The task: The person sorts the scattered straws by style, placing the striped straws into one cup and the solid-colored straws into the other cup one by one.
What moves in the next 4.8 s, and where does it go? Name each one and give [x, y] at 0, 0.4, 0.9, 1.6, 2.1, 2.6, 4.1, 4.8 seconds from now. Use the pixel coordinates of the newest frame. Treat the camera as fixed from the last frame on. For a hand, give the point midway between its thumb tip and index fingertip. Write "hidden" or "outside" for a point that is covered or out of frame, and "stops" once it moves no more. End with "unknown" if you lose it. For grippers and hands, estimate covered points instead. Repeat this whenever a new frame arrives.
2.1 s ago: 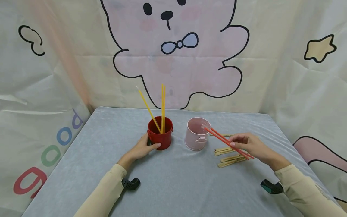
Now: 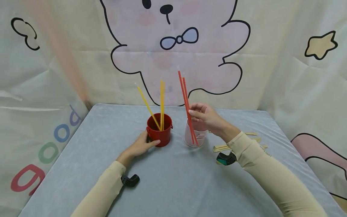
red straw in clear wrapper: [190, 111] [189, 119] [214, 139] [201, 120] [190, 103] [181, 88] [175, 112] [175, 112]
red straw in clear wrapper: [187, 107] [189, 117] [207, 139] [200, 157] stops
right hand: [190, 111] [192, 119] [212, 141] [202, 122] [192, 103] [183, 86] [190, 124] [202, 149]

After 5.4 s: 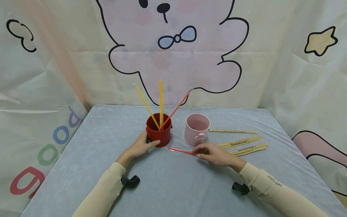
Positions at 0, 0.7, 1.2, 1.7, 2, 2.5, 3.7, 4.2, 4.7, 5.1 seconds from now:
red straw in clear wrapper: [198, 154] [198, 154] [196, 153] [195, 141] [191, 126] [185, 91] [149, 107] stops
right hand: [197, 156] [197, 156] [198, 155] [195, 142] [193, 127] [187, 92] [163, 103] [168, 106] [177, 108] [190, 112]

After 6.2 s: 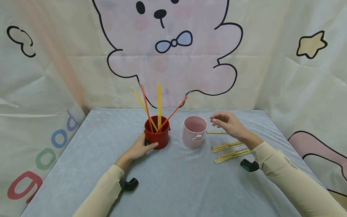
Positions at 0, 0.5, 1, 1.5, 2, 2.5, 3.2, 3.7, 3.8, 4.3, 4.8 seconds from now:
brown paper-wrapped straw: [222, 133] [222, 133] [222, 133] [222, 133] [222, 133] [222, 133] [222, 133] [234, 129] [233, 129] [232, 133] [240, 126]
left hand: [159, 136] [158, 136] [151, 142] [153, 153] [173, 152] [192, 141] [191, 134] stops
right hand: [214, 120] [223, 124] [227, 125] [231, 125] [233, 121] [234, 122] [233, 128] [233, 132] [233, 133] [234, 135] [239, 127]

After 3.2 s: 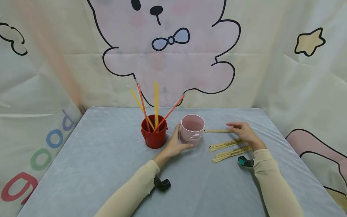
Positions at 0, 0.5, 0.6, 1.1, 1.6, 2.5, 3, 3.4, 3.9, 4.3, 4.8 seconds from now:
brown paper-wrapped straw: [227, 131] [227, 131] [227, 131] [229, 133] [237, 125] [250, 101] [228, 93] [203, 102] [194, 108] [181, 116] [181, 116]
right hand: [231, 127] [231, 131] [231, 132] [231, 134] [237, 125] [246, 107] [227, 99] [206, 108] [199, 114] [199, 114] [212, 118]

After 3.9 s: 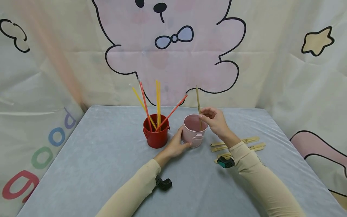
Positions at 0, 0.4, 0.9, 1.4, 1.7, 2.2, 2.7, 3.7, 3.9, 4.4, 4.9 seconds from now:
brown paper-wrapped straw: [199, 108] [186, 117] stops
brown paper-wrapped straw: [221, 143] [221, 143] [221, 143] [221, 143] [221, 143] [221, 143] [235, 141] [236, 142] [236, 138] [237, 135] [236, 127]
right hand: [202, 114] [202, 114] [215, 118] [231, 127] [232, 132] [235, 138] [237, 141] [238, 142] [238, 139] [238, 134] [237, 128]

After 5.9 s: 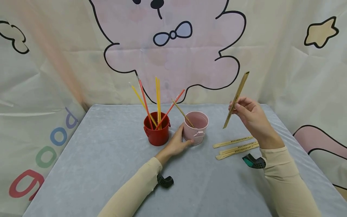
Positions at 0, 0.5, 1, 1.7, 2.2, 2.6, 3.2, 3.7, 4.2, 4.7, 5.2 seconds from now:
brown paper-wrapped straw: [236, 99] [217, 88] [199, 100] [187, 111] stops
brown paper-wrapped straw: [236, 141] [236, 141] [236, 141] [236, 141] [236, 141] [236, 141] [236, 143] [237, 141] [240, 133] [239, 128] [240, 125]
right hand: [238, 105] [219, 92] [203, 103] [215, 111] [231, 124] [234, 136] [238, 143] [238, 141] [239, 132] [238, 127] [237, 123]

